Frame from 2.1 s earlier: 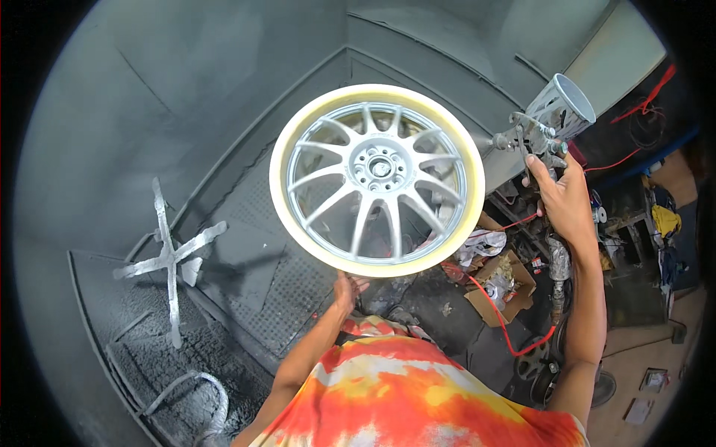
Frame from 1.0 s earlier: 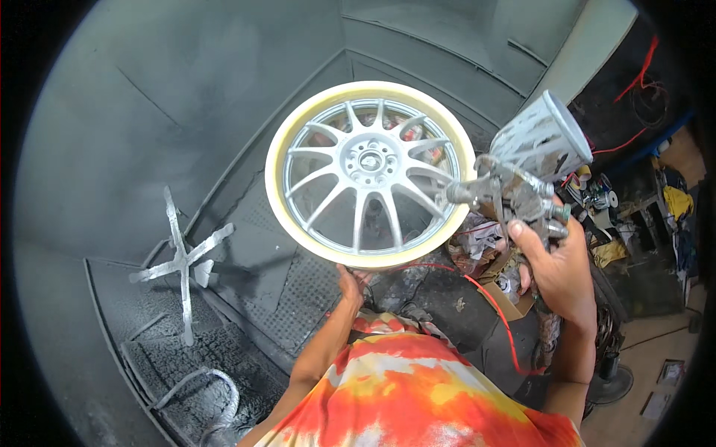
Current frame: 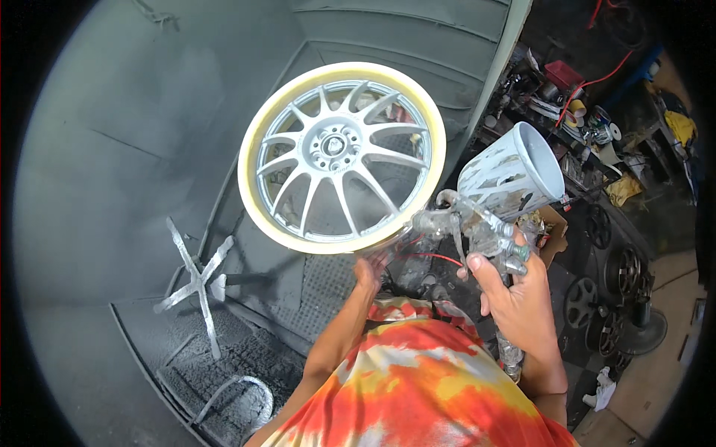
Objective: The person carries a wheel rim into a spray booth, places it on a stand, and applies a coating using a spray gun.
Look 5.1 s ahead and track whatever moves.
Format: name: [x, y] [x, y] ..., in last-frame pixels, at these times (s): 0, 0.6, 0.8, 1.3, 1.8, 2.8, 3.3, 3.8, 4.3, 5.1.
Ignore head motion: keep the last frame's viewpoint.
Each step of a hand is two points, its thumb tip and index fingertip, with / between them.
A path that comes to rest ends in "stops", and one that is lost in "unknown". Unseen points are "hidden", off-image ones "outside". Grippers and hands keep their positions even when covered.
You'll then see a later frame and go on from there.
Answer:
spray gun with paint cup: [483, 223] [485, 207] [486, 201] [498, 184] [489, 163] [494, 166] [517, 139] [496, 161] [512, 147] [497, 154]
left hand: [352, 249]/[369, 246] [289, 228]/[299, 221] [323, 242]/[334, 237] [307, 236]/[311, 232] [327, 251]/[351, 249] [345, 250]/[359, 246] [310, 239]/[316, 237] [333, 248]/[347, 246] [326, 245]/[338, 246] [345, 249]/[360, 249]
right hand: [471, 256]/[474, 241] [466, 241]/[471, 224] [467, 233]/[471, 218] [482, 207]/[485, 196] [474, 190]/[477, 167] [482, 189]/[481, 179] [502, 161]/[504, 150] [484, 187]/[484, 170] [501, 170]/[502, 162] [485, 177]/[490, 173]

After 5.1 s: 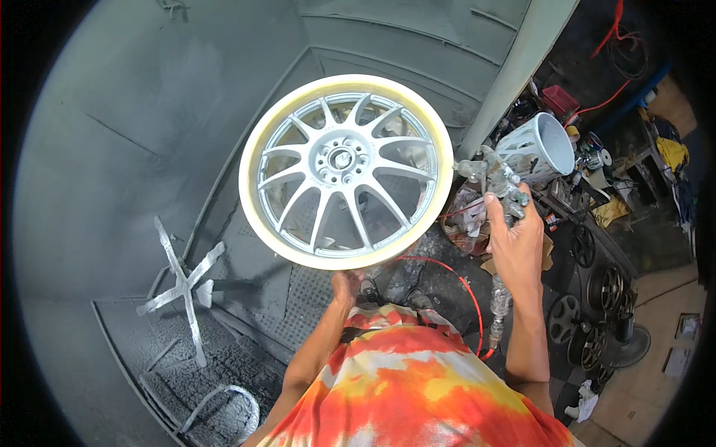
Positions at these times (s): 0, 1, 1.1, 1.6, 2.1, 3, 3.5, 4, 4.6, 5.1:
silver wheel rim with yellow masking tape: [342, 162] [345, 163] [344, 164] [350, 163] [352, 167] [314, 171] [314, 170] [317, 171] [328, 169] [328, 170]
spray gun with paint cup: [503, 177] [504, 179] [508, 175] [497, 181] [507, 191] [506, 171] [502, 208] [426, 228] [357, 246] [350, 270]
left hand: [339, 260]/[353, 260] [340, 260]/[351, 260] [335, 258]/[346, 259] [301, 241]/[305, 235] [296, 233]/[302, 229] [323, 264]/[338, 261] [311, 268]/[323, 268] [317, 269]/[327, 266] [322, 268]/[330, 267] [347, 268]/[359, 266]
right hand: [492, 197]/[495, 193] [492, 198]/[494, 193] [494, 194]/[496, 190] [485, 199]/[487, 192] [491, 209]/[500, 200] [503, 199]/[501, 192] [500, 233]/[494, 216] [437, 258]/[432, 243] [369, 273]/[368, 257] [367, 300]/[362, 279]

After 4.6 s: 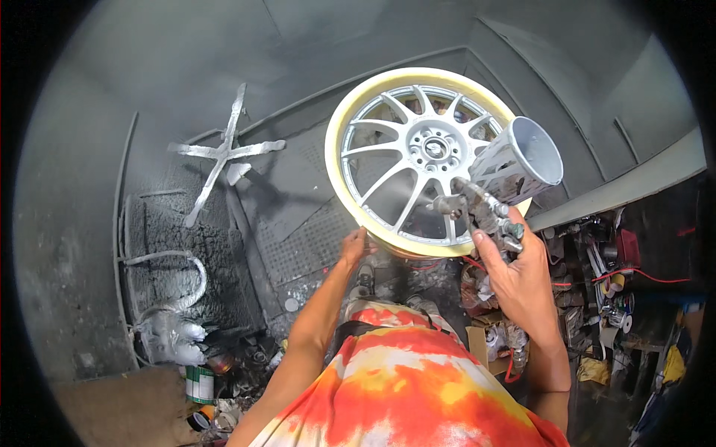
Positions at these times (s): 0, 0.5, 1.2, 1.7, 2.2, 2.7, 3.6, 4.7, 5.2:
spray gun with paint cup: [487, 205] [461, 221] [513, 227] [481, 243] [513, 225] [481, 241] [486, 233] [501, 240] [481, 234]
left hand: [363, 226]/[369, 231] [387, 242]/[395, 249] [365, 241]/[372, 243] [381, 243]/[385, 247] [421, 265]/[421, 268] [399, 287]/[403, 289] [376, 243]/[380, 246] [457, 342]/[456, 345] outside
right hand: [481, 235]/[485, 222] [457, 259]/[462, 238] [501, 258]/[506, 244] [471, 280]/[476, 260] [502, 255]/[506, 242] [473, 275]/[478, 255] [475, 265]/[478, 254] [490, 266]/[493, 251] [472, 262]/[476, 247]

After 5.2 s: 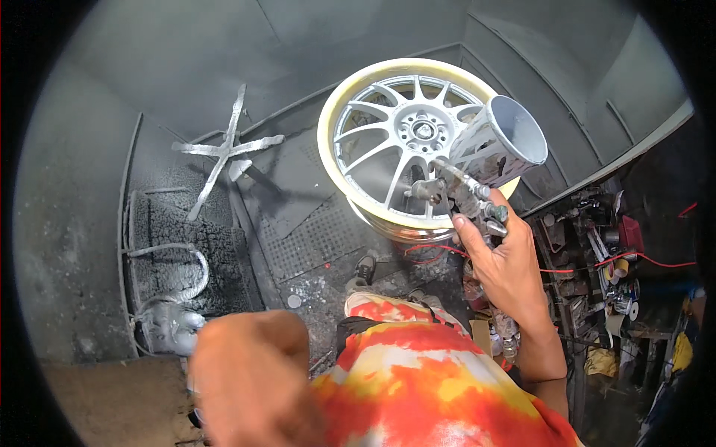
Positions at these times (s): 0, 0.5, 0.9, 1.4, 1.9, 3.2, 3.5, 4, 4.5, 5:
silver wheel rim with yellow masking tape: [423, 133] [423, 133] [423, 133] [423, 133] [423, 133] [438, 152] [439, 154] [441, 151] stops
spray gun with paint cup: [470, 188] [459, 161] [455, 147] [436, 91] [424, 77] [461, 66] [467, 67] [461, 68] stops
left hand: outside outside [117, 367]/[133, 348] [106, 288]/[128, 273] [306, 130]/[314, 141] [362, 218]/[366, 223] [354, 197]/[356, 199] [361, 194]/[364, 201] [359, 195]/[361, 199] [367, 208]/[369, 213]
right hand: [462, 219]/[467, 204] [447, 190]/[455, 178] [443, 169]/[453, 165] [420, 106]/[434, 111] [410, 88]/[420, 90] [445, 74]/[460, 82] [453, 76]/[465, 78] [445, 77]/[459, 84] stops

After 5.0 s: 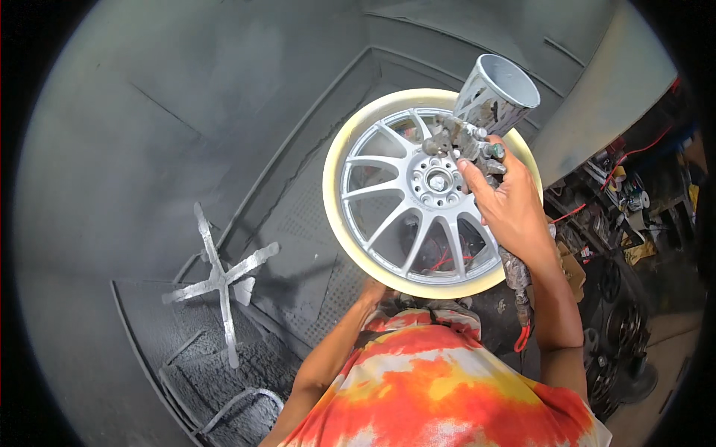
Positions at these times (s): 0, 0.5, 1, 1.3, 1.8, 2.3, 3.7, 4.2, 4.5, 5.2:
spray gun with paint cup: [470, 140] [462, 148] [481, 139] [483, 139] [499, 141] [609, 180] [643, 237] [615, 269] [607, 272] [603, 274]
left hand: [393, 272]/[395, 273] [394, 290]/[397, 291] [382, 289]/[385, 290] [375, 284]/[378, 287] [384, 289]/[387, 290] [411, 296]/[416, 297] [612, 351]/[614, 318] [601, 356]/[601, 343] [596, 365]/[598, 334] [524, 274]/[530, 276]
right hand: [463, 166]/[470, 156] [456, 171]/[462, 158] [472, 167]/[478, 155] [479, 163]/[485, 150] [493, 164]/[496, 153] [606, 202]/[607, 188] [635, 261]/[628, 242] [607, 283]/[602, 271] [600, 288]/[595, 277] [605, 292]/[600, 280]

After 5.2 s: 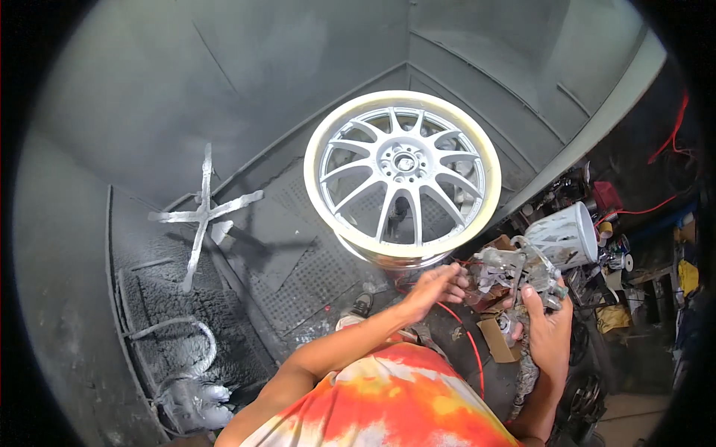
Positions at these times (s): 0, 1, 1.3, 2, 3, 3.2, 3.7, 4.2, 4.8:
silver wheel rim with yellow masking tape: [405, 165] [422, 180] [431, 182] [422, 175] stops
spray gun with paint cup: [529, 268] [401, 213] [425, 191] [380, 217] [435, 204] [406, 210] [426, 206] [386, 219] [423, 199]
left hand: [457, 268]/[467, 277] [334, 230]/[337, 237] [341, 219]/[347, 222] [381, 276]/[386, 281] [377, 270]/[380, 275] [378, 277]/[381, 280] [340, 228]/[347, 234] [369, 259]/[375, 266] [338, 235]/[345, 241]
right hand: [528, 286]/[527, 276] [388, 236]/[397, 227] [405, 220]/[416, 213] [363, 242]/[378, 231] [412, 230]/[425, 221] [390, 233]/[402, 224] [406, 232]/[418, 223] [373, 244]/[386, 232] [405, 222]/[418, 215]

